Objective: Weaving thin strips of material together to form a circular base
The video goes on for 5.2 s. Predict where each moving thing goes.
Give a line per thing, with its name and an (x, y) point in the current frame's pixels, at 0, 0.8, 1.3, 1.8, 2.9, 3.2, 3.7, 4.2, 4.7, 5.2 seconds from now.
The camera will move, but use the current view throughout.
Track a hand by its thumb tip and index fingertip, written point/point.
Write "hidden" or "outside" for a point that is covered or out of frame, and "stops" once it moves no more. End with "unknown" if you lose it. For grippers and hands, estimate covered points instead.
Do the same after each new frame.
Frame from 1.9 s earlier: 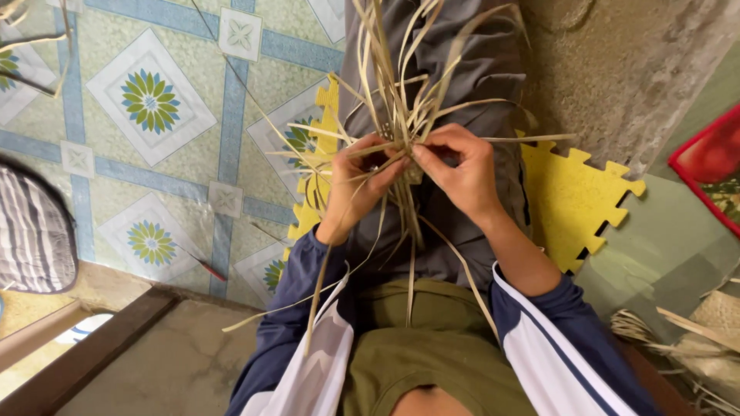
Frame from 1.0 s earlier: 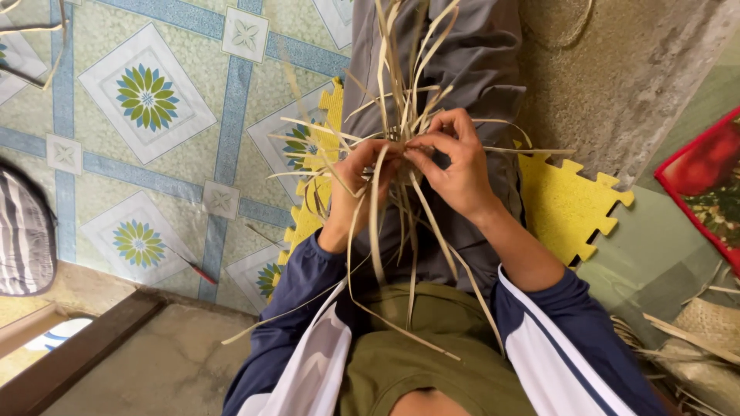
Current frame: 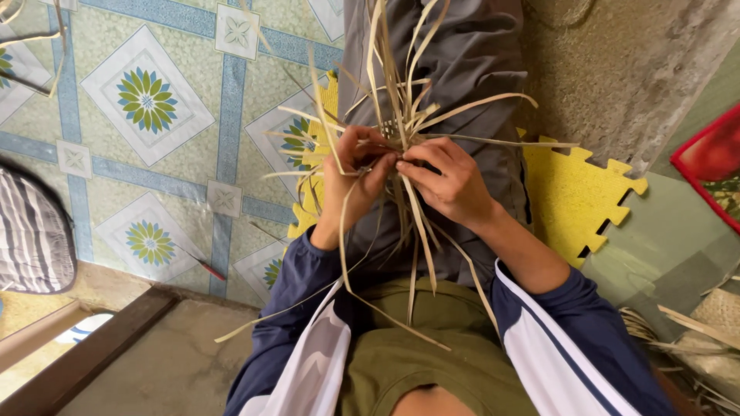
left hand: (397, 155)/(385, 136) (406, 166)/(391, 148) (402, 165)/(384, 151) (407, 162)/(385, 141) (404, 169)/(377, 146) (391, 163)/(364, 142) (390, 159)/(360, 142) (396, 164)/(371, 144) (397, 162)/(387, 159) (383, 157)/(385, 151)
right hand: (405, 169)/(398, 166) (404, 153)/(406, 150) (406, 152)/(407, 143) (402, 154)/(403, 147) (390, 156)/(392, 156) (405, 153)/(410, 146) (399, 182)/(390, 181) (403, 160)/(394, 153) (406, 158)/(397, 157) (400, 150)/(394, 145)

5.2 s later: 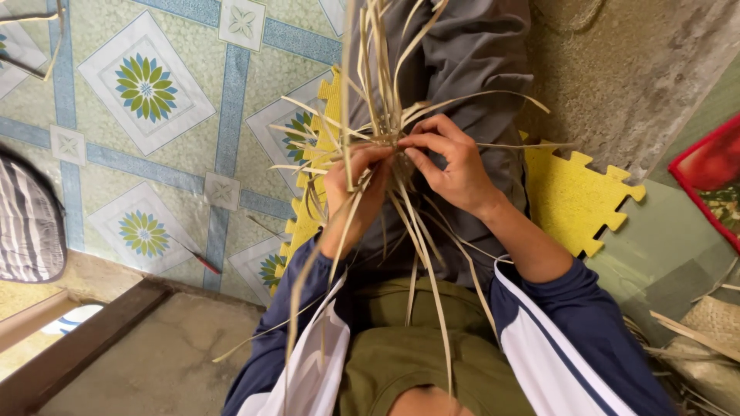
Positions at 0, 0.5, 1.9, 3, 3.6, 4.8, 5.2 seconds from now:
left hand: (391, 155)/(394, 150) (391, 158)/(394, 157) (395, 161)/(378, 153) (400, 163)/(387, 151) (391, 148)/(364, 133) (398, 156)/(378, 136) (400, 152)/(385, 129)
right hand: (407, 149)/(401, 144) (395, 146)/(394, 138) (402, 179)/(401, 167) (414, 155)/(422, 141) (397, 166)/(398, 163) (411, 154)/(417, 140) (406, 151)/(414, 138)

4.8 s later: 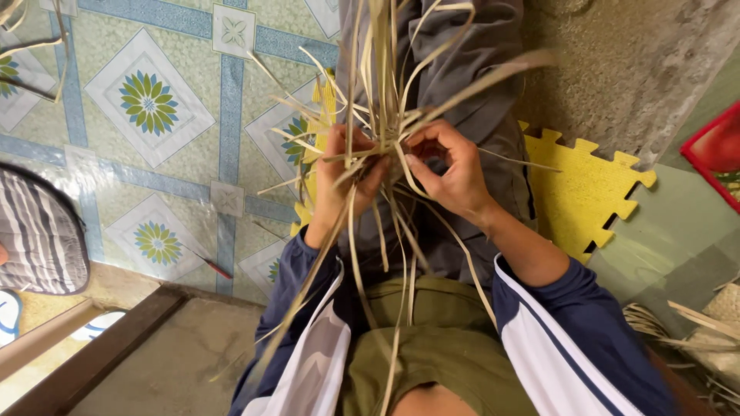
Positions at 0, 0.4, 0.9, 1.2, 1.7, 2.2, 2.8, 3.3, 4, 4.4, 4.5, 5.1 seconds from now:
left hand: (389, 158)/(367, 139) (389, 153)/(372, 132) (383, 144)/(359, 127) (391, 153)/(366, 137) (384, 148)/(379, 149) (388, 154)/(386, 151) (385, 155)/(383, 157) (383, 153)/(383, 154) (387, 157)/(367, 150) (390, 161)/(372, 150) (390, 160)/(370, 147) (395, 150)/(372, 134)
right hand: (403, 154)/(408, 140) (397, 152)/(404, 138) (398, 161)/(388, 158) (394, 150)/(386, 140) (403, 148)/(401, 146) (391, 151)/(391, 142) (384, 146)/(385, 138) (390, 168)/(392, 167) (395, 172)/(390, 174) (399, 155)/(399, 148) (403, 159)/(402, 157) (410, 168)/(406, 155)

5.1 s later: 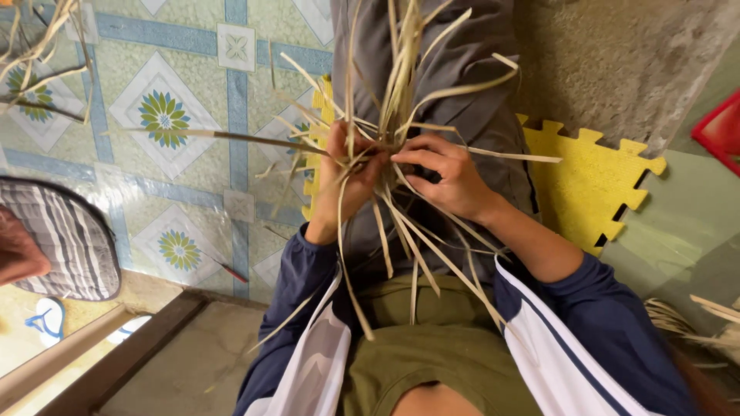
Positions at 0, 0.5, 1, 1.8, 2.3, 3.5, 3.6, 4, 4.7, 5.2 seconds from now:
woven straw piece with loose strips: (387, 149) (384, 129) (375, 140) (355, 151) (365, 155) (375, 155) (375, 153) (374, 149) (374, 149) (380, 149)
left hand: (385, 151)/(361, 138) (389, 139)/(371, 117) (378, 148)/(350, 129) (357, 169)/(342, 150) (365, 158)/(351, 143) (377, 163)/(366, 161) (376, 161)/(368, 155) (379, 159)/(369, 145) (370, 154)/(364, 156) (376, 152)/(373, 152)
right hand: (401, 169)/(395, 156) (398, 123)/(395, 120) (376, 148)/(380, 135) (362, 171)/(352, 165) (377, 172)/(377, 172) (383, 163)/(385, 155) (385, 164)/(385, 157) (384, 154)/(374, 143) (375, 142)/(375, 136) (376, 166)/(379, 167)

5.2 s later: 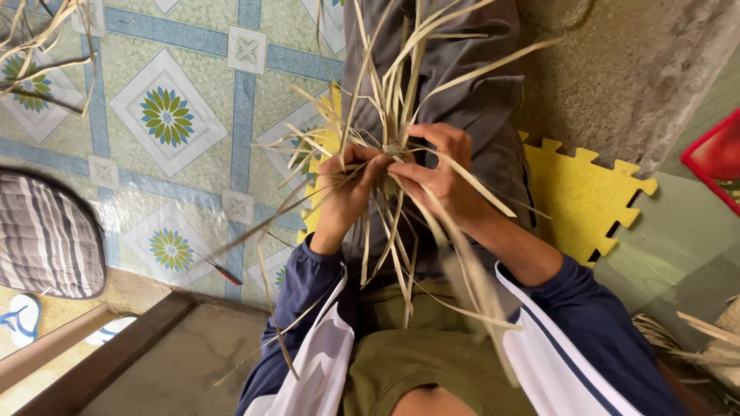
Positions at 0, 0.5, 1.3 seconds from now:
left hand: (389, 160)/(385, 159) (389, 162)/(369, 152) (394, 172)/(389, 158)

